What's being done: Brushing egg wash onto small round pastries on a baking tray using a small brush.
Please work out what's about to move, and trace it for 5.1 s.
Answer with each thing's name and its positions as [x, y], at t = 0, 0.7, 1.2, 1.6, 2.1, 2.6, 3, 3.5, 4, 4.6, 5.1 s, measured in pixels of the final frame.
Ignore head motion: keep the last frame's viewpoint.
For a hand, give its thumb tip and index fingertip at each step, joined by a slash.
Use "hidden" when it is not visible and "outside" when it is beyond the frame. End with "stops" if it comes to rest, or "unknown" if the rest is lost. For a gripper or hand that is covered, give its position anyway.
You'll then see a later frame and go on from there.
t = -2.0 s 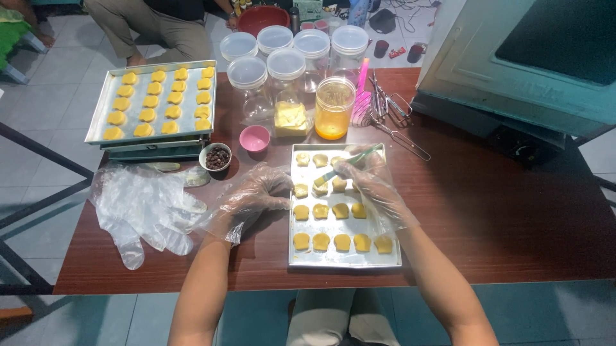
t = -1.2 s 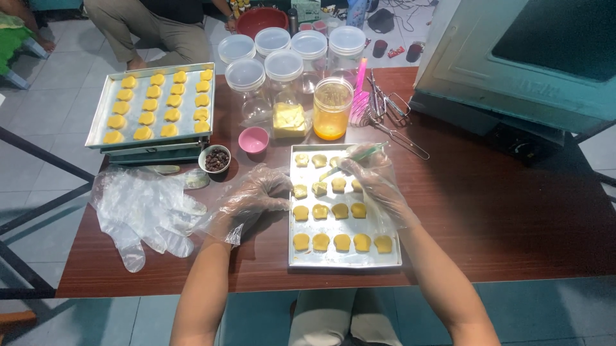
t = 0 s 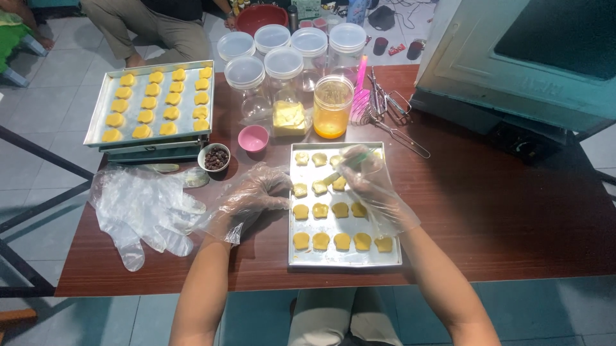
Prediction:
small green-handled pastry brush: [346, 167] [344, 180] [342, 170] [342, 169] [341, 180] [343, 177] [342, 178] [344, 170] [345, 180] [344, 178] [339, 182]
right hand: [337, 168]/[340, 157] [335, 184]/[333, 185] [338, 167]/[343, 156] [337, 166]/[342, 153] [330, 182]/[329, 175] [329, 182]/[328, 180] [326, 184]/[325, 185] [332, 167]/[339, 159] [332, 185]/[334, 185] [328, 184]/[329, 183] [327, 186]/[328, 184]

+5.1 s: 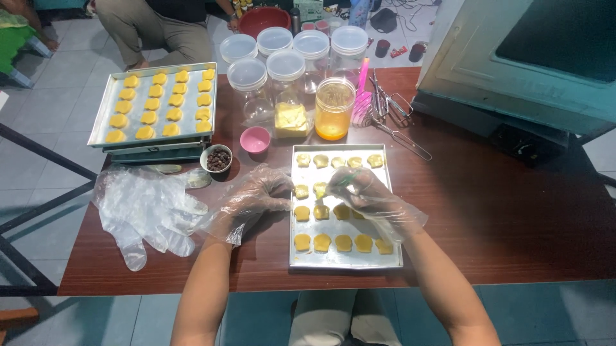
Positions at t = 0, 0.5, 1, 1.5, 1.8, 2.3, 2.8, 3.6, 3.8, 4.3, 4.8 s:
small green-handled pastry brush: [341, 184] [349, 164] [344, 180] [341, 186] [344, 177] [346, 170] [342, 177] [345, 180] [348, 179] [344, 181] [347, 170]
right hand: [329, 187]/[329, 185] [340, 161]/[343, 162] [328, 187]/[327, 184] [327, 189]/[327, 188] [328, 181]/[327, 178] [340, 164]/[340, 161] [333, 177]/[333, 178] [330, 185]/[332, 184] [334, 183]/[334, 183] [328, 187]/[328, 186] [341, 161]/[345, 157]

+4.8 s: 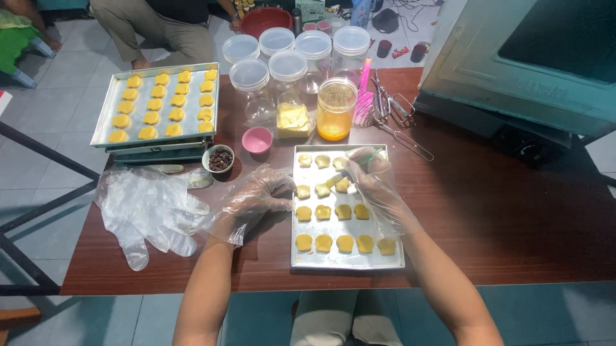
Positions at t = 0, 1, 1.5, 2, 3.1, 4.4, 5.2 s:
small green-handled pastry brush: [349, 170] [344, 184] [349, 180] stops
right hand: [344, 161]/[347, 158] [328, 189]/[329, 190] [336, 177]/[338, 182] [334, 171]/[336, 172] [337, 178]/[336, 177] [338, 175]/[336, 168] [330, 185]/[330, 183]

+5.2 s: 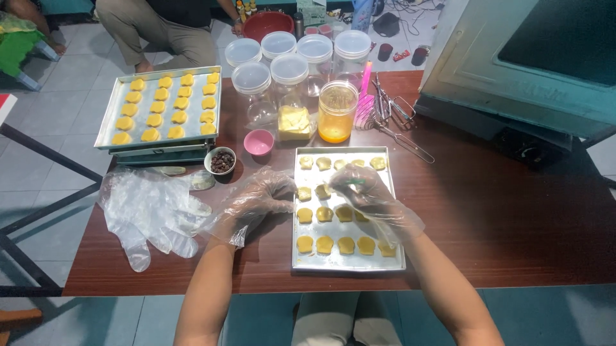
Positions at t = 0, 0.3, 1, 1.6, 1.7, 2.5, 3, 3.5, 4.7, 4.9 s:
small green-handled pastry brush: [346, 182] [351, 177] [349, 184] [349, 173] [353, 168] [349, 178] [350, 178] [350, 174] [350, 171] [344, 186]
right hand: [330, 187]/[330, 185] [339, 180]/[338, 179] [334, 189]/[335, 187] [342, 165]/[343, 162] [343, 164]/[343, 160] [341, 182]/[339, 176] [341, 176]/[341, 172] [342, 168]/[342, 164] [342, 169]/[341, 166] [335, 185]/[332, 181]

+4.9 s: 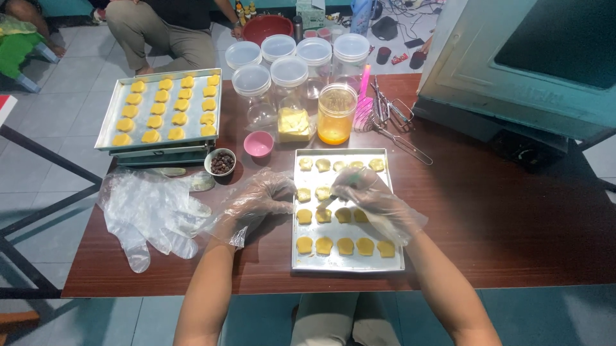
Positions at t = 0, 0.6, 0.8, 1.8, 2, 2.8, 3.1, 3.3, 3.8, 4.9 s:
small green-handled pastry brush: [344, 186] [344, 185] [346, 177] [345, 183] [352, 170] [349, 169] [342, 183] [341, 177] [340, 181] [355, 76]
left hand: [299, 212]/[294, 198] [296, 209]/[297, 192] [297, 209]/[298, 192] [302, 212]/[296, 186] [297, 211]/[297, 190] [308, 217]/[307, 183] [301, 215]/[300, 179] [301, 215]/[299, 179] [302, 219]/[300, 181] [291, 206]/[295, 168]
right hand: [334, 186]/[332, 181] [334, 185]/[334, 183] [338, 171]/[339, 168] [335, 179]/[337, 182] [347, 162]/[351, 166] [336, 171]/[347, 156] [333, 184]/[337, 169] [334, 176]/[343, 162] [324, 186]/[332, 178] [346, 77]/[353, 71]

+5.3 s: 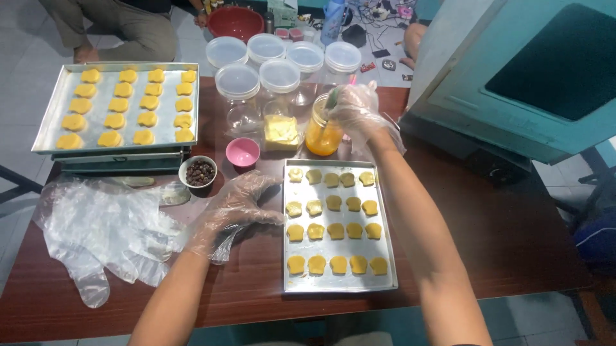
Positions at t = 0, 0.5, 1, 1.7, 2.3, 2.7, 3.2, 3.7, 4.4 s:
small green-handled pastry brush: [330, 108] [332, 111] [337, 108] [347, 106] [347, 106] [381, 142] [370, 188] [372, 192] [369, 194]
left hand: [281, 225]/[284, 184] [280, 225]/[287, 183] [289, 227]/[291, 185] [287, 228]/[285, 200] [286, 227]/[282, 200] [290, 229]/[289, 200] [293, 229]/[291, 198] [296, 230]/[293, 196] [295, 226]/[296, 193]
right hand: [324, 114]/[323, 113] [327, 114]/[329, 112] [335, 108]/[336, 106] [345, 110]/[346, 100] [338, 106]/[358, 104] [385, 134]/[391, 131] [368, 186]/[379, 181] [367, 188]/[380, 182] [364, 190]/[375, 185]

